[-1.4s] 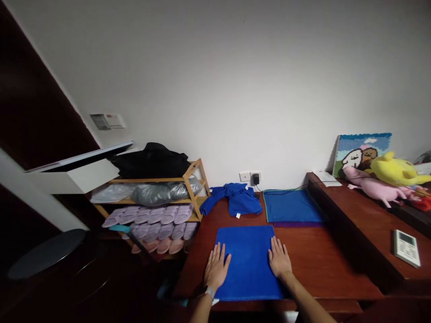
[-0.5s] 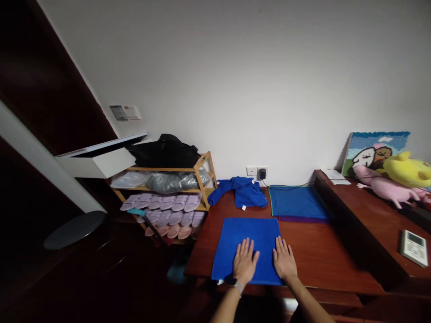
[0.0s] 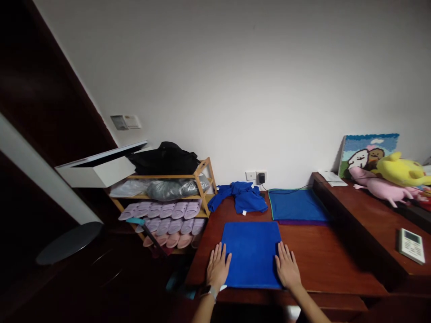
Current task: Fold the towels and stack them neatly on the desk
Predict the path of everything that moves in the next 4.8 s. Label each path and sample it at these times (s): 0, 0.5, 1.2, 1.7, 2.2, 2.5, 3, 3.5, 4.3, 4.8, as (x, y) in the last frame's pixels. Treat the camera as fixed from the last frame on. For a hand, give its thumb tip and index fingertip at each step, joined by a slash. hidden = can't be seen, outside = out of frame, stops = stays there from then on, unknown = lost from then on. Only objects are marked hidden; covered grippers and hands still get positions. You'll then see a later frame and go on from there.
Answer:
left hand: (231, 255)/(226, 243) (268, 270)/(265, 253) (223, 275)/(220, 259) (272, 231)/(272, 221) (234, 229)/(229, 222) (253, 231)/(249, 222) (235, 232)/(229, 225) (265, 232)/(262, 223) (239, 235)/(233, 225) (241, 250)/(234, 239)
right hand: (276, 258)/(278, 246) (278, 271)/(278, 257) (271, 234)/(272, 226) (270, 235)/(271, 225) (270, 231)/(273, 223) (270, 231)/(273, 223) (271, 231)/(273, 223) (271, 232)/(273, 223) (271, 241)/(274, 231) (271, 246)/(274, 235)

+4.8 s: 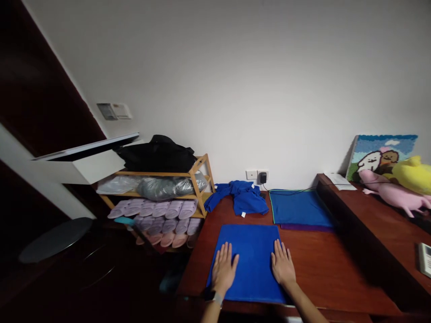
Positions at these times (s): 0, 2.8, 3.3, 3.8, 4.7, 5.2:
blue towel: (250, 261) (239, 263) (252, 315) outside (301, 217) (299, 210)
right hand: (272, 253)/(275, 241) (277, 301)/(266, 293) (328, 298)/(314, 287) (373, 282)/(366, 284) (339, 237)/(330, 233) (300, 233)/(297, 223)

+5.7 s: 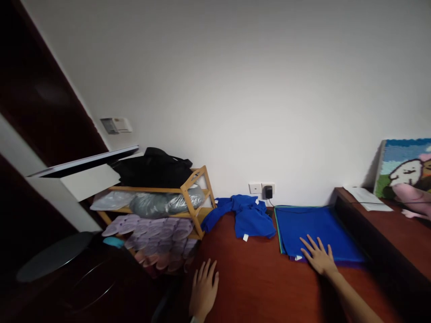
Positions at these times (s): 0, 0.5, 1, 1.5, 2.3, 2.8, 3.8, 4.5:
blue towel: (254, 221) (252, 223) (237, 296) outside outside outside (273, 302) (272, 321)
left hand: (215, 274)/(216, 261) (213, 276)/(216, 263) (220, 287)/(224, 273) outside unknown
right hand: (304, 250)/(301, 238) (257, 237)/(254, 235) outside outside outside unknown

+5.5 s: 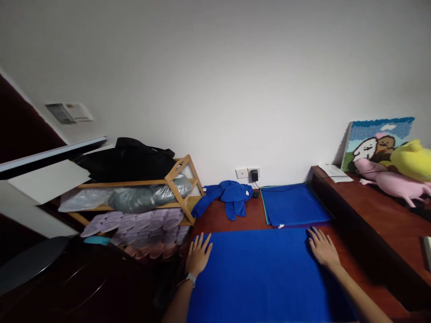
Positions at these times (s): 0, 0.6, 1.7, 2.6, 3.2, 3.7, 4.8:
left hand: (210, 245)/(209, 235) (206, 249)/(204, 238) (205, 249)/(204, 237) (203, 251)/(201, 239) (200, 286)/(200, 268) (198, 277)/(198, 263) (219, 240)/(217, 232)
right hand: (311, 241)/(309, 231) (293, 241)/(296, 229) (294, 242)/(294, 231) (302, 250)/(303, 236) (280, 276)/(284, 257) (319, 270)/(321, 253) (320, 241)/(318, 229)

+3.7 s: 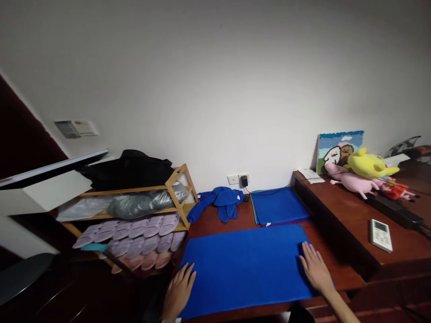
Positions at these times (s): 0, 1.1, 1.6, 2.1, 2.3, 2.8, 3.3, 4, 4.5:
blue towel: (249, 267) (253, 266) (251, 267) (250, 268) (242, 270) (225, 276) (220, 279) (209, 273) (267, 270)
left hand: (193, 274)/(194, 263) (213, 239)/(211, 233) unknown
right hand: (299, 258)/(301, 245) (301, 235)/(300, 226) (303, 235)/(300, 227) (300, 226)/(300, 227) (289, 219)/(287, 221) (200, 234)/(197, 233) unknown

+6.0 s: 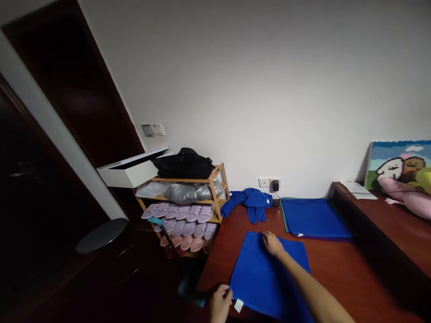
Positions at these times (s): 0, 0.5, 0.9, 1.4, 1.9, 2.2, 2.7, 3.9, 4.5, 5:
blue towel: (271, 274) (269, 270) (269, 252) (293, 269) (300, 255) (327, 286) (277, 264) (266, 267) stops
left hand: (236, 285)/(232, 291) (229, 286)/(230, 289) (227, 235)/(227, 232) (247, 217)/(244, 210) (250, 221)/(247, 215) (280, 256)/(274, 249) (243, 280)/(247, 284) unknown
right hand: (264, 237)/(261, 233) (248, 233)/(249, 233) (304, 230)/(302, 228) (356, 243)/(350, 237) (376, 250)/(370, 243) (380, 235)/(375, 232) (260, 231)/(257, 226) (287, 243)/(290, 235) (288, 245)/(291, 236) (283, 245)/(287, 236)

